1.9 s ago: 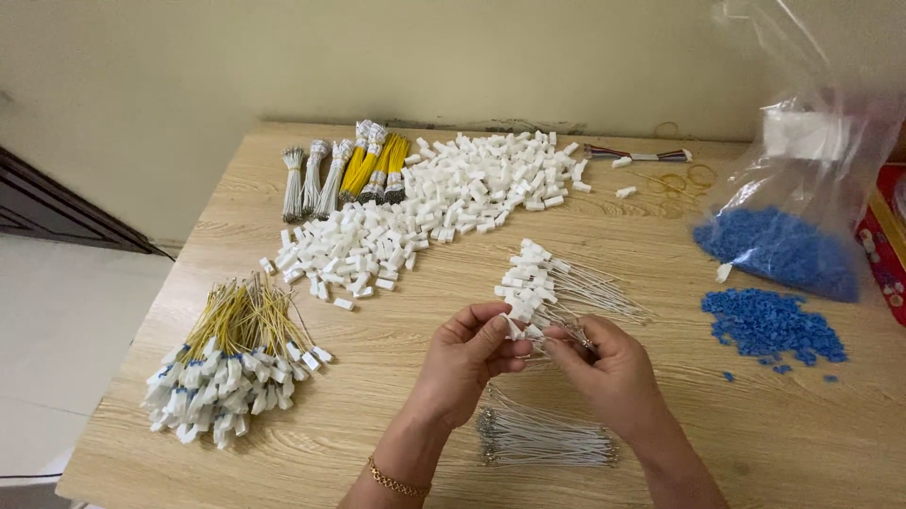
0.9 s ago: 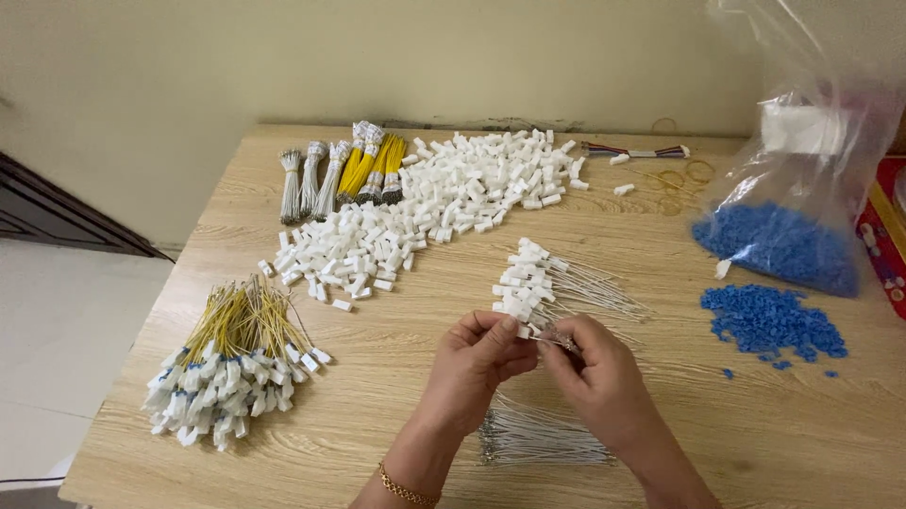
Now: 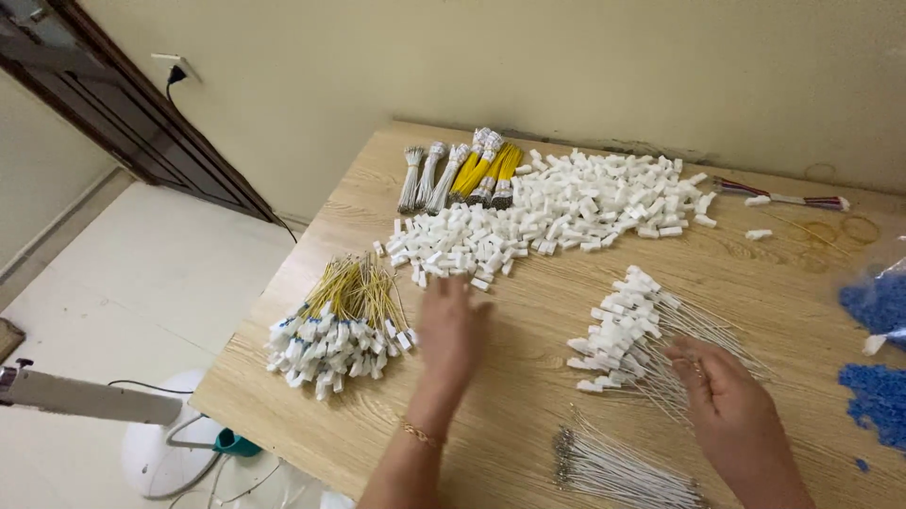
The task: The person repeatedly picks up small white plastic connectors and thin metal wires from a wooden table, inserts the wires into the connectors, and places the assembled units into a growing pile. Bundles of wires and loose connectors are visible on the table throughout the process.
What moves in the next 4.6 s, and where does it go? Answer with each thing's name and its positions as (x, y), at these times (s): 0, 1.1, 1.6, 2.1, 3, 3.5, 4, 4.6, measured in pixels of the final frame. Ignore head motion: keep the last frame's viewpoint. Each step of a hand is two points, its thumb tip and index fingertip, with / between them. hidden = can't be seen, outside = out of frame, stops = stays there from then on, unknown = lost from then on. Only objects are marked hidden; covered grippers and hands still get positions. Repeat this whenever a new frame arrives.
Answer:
bunch of thin grey wires: (685, 356) (672, 367) (679, 365) (682, 367) (666, 374) (663, 358) (674, 347) (673, 367)
white plastic connector: hidden (649, 361) (648, 355) (641, 349) (652, 356) (624, 337) hidden hidden
left hand: (487, 303)/(466, 276) (629, 357)/(636, 356) (622, 350)/(630, 352) (613, 344)/(624, 340) (626, 352)/(633, 353) (608, 335)/(608, 326) (459, 281)/(453, 267) (637, 361)/(644, 356)
right hand: (679, 363)/(671, 350) (651, 378)/(650, 370) (655, 369)/(652, 366) (656, 373)/(658, 369) (649, 379)/(654, 372) (651, 365)/(653, 357) (669, 363)/(669, 355) (650, 375)/(649, 365)

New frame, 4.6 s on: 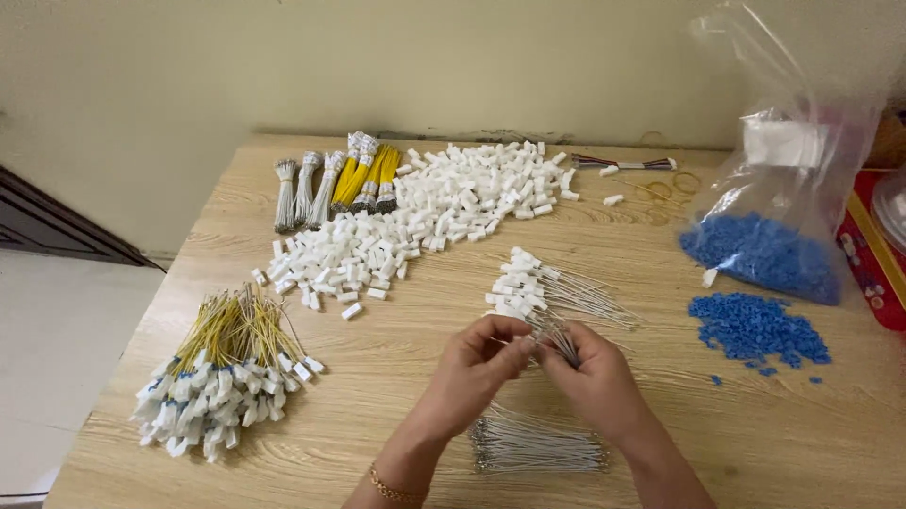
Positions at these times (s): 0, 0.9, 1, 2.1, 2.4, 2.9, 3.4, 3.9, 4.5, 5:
bunch of thin grey wires: (559, 341) (555, 344) (556, 345) (557, 344) (551, 349) (546, 335) (563, 322) (561, 338) (556, 344) (554, 344)
white plastic connector: (528, 339) (506, 329) (507, 330) (512, 334) (516, 336) (497, 324) hidden hidden hidden hidden
white plastic connector: (351, 310) (351, 310) (351, 310) (351, 310) (351, 310) (351, 310) (424, 323) (507, 338) (509, 331) (513, 334)
left hand: (524, 344)/(531, 337) (488, 318)/(499, 309) (490, 321)/(499, 312) (495, 325)/(504, 320) (499, 325)/(508, 320) (484, 326)/(479, 309) (370, 315)/(363, 303) (503, 335)/(503, 330) (489, 322)/(493, 311) (498, 326)/(498, 316)
right hand: (541, 353)/(540, 344) (534, 354)/(543, 347) (534, 355)/(544, 348) (536, 353)/(543, 346) (531, 353)/(543, 349) (534, 347)/(540, 347) (559, 335)/(564, 322) (541, 349)/(539, 344) stops

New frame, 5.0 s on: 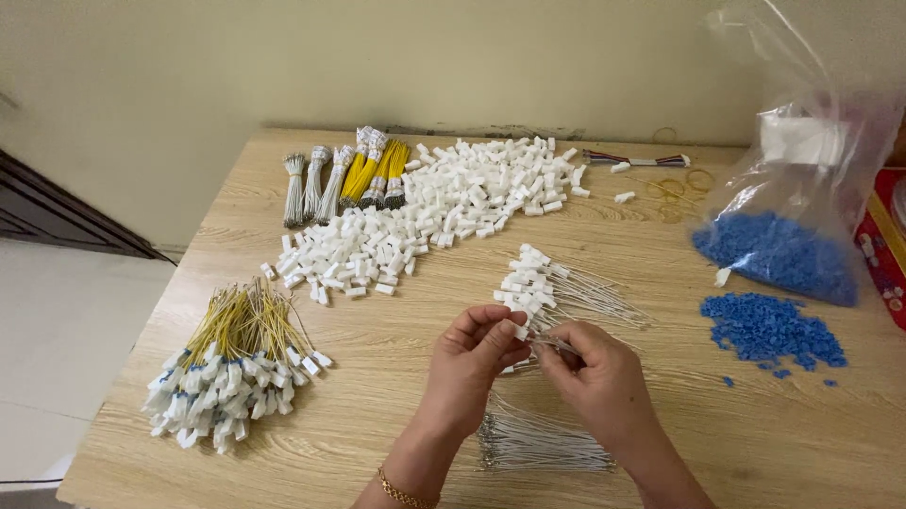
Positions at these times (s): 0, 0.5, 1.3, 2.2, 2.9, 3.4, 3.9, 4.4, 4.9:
bunch of thin grey wires: (561, 344) (558, 343) (560, 328) (573, 335) (568, 344) (567, 342) (565, 343) (563, 341) (585, 316)
left hand: (505, 325)/(505, 314) (505, 322)/(507, 315) (411, 304)/(393, 288) (504, 319)/(517, 315) (497, 313)/(512, 310) (506, 322)/(522, 320) (512, 323)/(524, 324) (487, 300)/(484, 299) (440, 299)/(430, 272)
right hand: (542, 351)/(548, 342) (542, 349)/(551, 345) (556, 335)/(553, 327) (552, 346)/(551, 342) (548, 354)/(554, 349) (552, 350)/(555, 342) (551, 352)/(560, 343) (554, 343)/(557, 341) (577, 332)/(579, 308)

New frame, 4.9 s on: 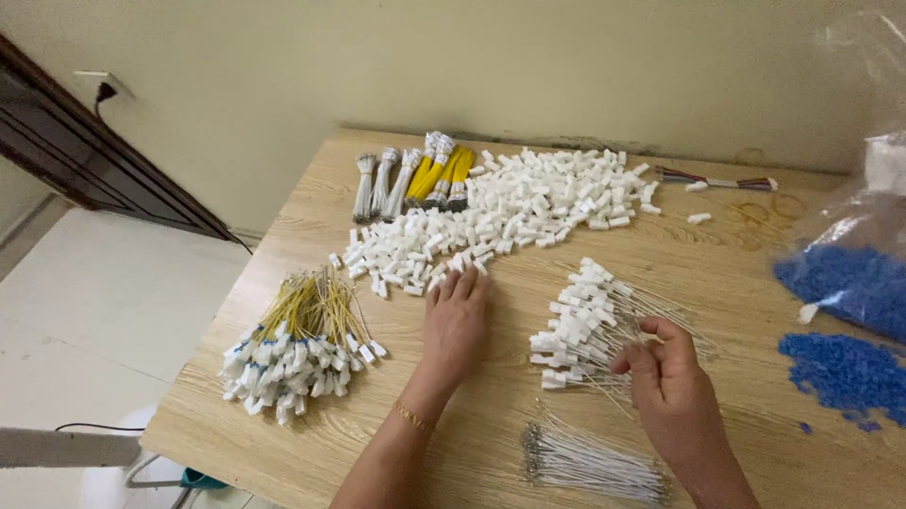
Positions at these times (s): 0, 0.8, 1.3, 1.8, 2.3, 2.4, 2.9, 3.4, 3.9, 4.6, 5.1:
bunch of thin grey wires: (640, 336) (634, 355) (631, 359) (626, 365) (623, 369) (618, 367) (618, 369) (613, 346) (631, 351) (627, 360) (620, 359)
white plastic connector: hidden (505, 293) (505, 293) (505, 293) (505, 293) (505, 293) (505, 293) (505, 293) (531, 315) (571, 350) (579, 356)
left hand: (487, 303)/(480, 275) (502, 324)/(496, 316) (564, 346)/(576, 343) (563, 347)/(577, 347) (564, 347)/(577, 350) (563, 345)/(575, 349) (568, 342)/(577, 351) (557, 322)/(565, 318) (502, 299)/(503, 294) (557, 343)/(573, 339) (563, 340)/(575, 347)
right hand: (630, 352)/(634, 327) (606, 366)/(609, 358) (605, 366)/(603, 355) (603, 375)/(607, 361) (602, 377)/(604, 363) (602, 377)/(601, 360) (601, 374)/(607, 366) (603, 358)/(603, 355) (620, 355)/(618, 350) (606, 367)/(605, 360) (602, 369)/(604, 363)

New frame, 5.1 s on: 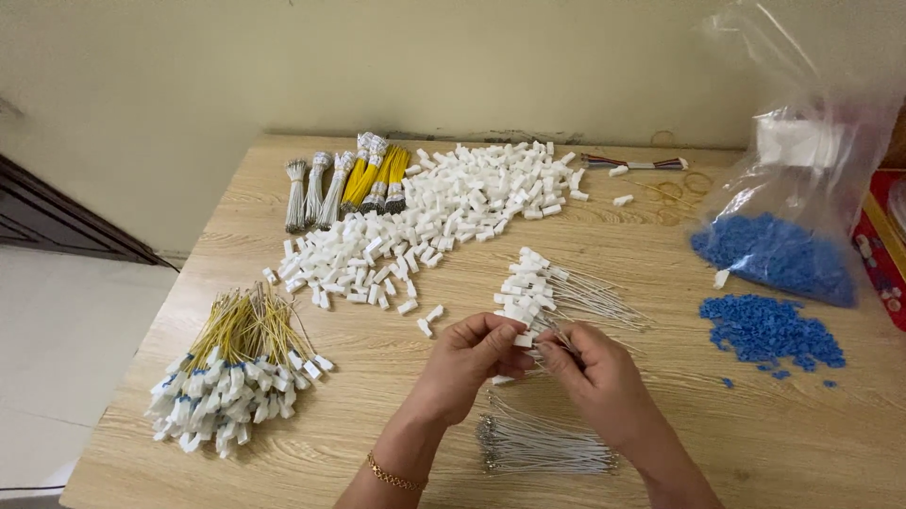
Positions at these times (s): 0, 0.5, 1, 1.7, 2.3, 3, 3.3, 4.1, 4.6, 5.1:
bunch of thin grey wires: (562, 339) (565, 338) (558, 337) (557, 321) (570, 323) (571, 333) (569, 335) (567, 334) (565, 337) (552, 343)
white plastic connector: (435, 312) (435, 312) (435, 312) hidden hidden hidden (510, 319) (522, 325) (522, 322) (528, 333)
left hand: (508, 327)/(521, 332) (512, 326)/(521, 334) (518, 327)/(524, 338) (501, 309)/(494, 301) (477, 307)/(473, 295) (523, 324)/(531, 328) (498, 308)/(514, 303) (504, 314)/(516, 310) (505, 310)/(514, 312) (516, 321)/(521, 321)
right hand: (546, 351)/(548, 345) (547, 344)/(551, 346) (546, 346)/(552, 345) (542, 330)/(551, 333) (559, 330)/(553, 325) (550, 342)/(548, 334) (547, 342)/(547, 338) (544, 338)/(551, 346) (545, 343)/(550, 336) (541, 347)/(548, 337)

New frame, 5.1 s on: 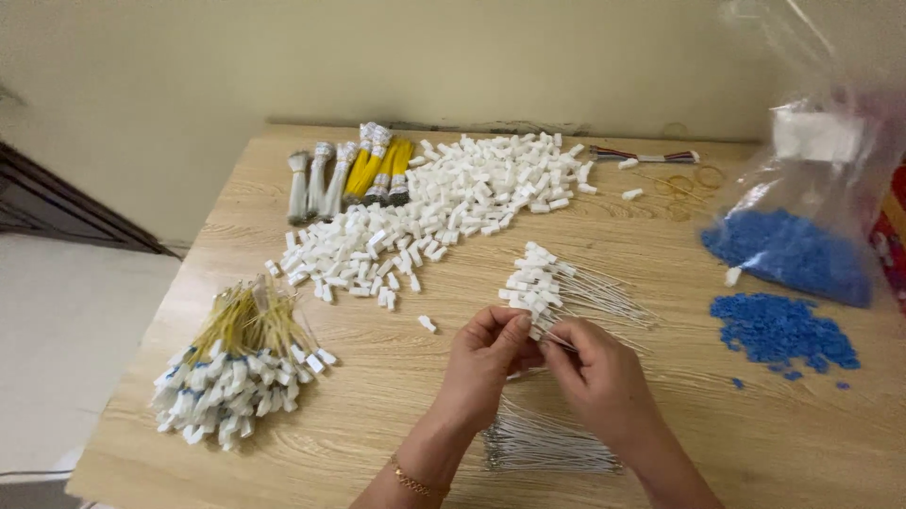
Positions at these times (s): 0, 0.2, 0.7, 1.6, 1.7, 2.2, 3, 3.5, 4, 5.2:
bunch of thin grey wires: (559, 342) (558, 339) (563, 324) (569, 343) (568, 340) (566, 341) (561, 342) (563, 344) (564, 329) (574, 346)
white plastic connector: (428, 324) (428, 324) hidden hidden hidden (519, 325) (527, 333) (533, 335) hidden hidden
left hand: (522, 320)/(527, 320) (519, 317)/(523, 320) (432, 321)/(418, 321) (538, 338)/(541, 339) (533, 334)/(538, 338) (503, 311)/(512, 312) (509, 317)/(514, 320) (519, 321)/(522, 324) (471, 297)/(444, 280) (523, 332)/(525, 318)
right hand: (548, 346)/(555, 337) (540, 341)/(551, 341) (560, 329)/(556, 314) (550, 349)/(552, 344) (548, 349)/(547, 342) (550, 349)/(549, 339) (547, 348)/(552, 338) (548, 349)/(555, 343) (562, 335)/(565, 328) (554, 346)/(549, 341)

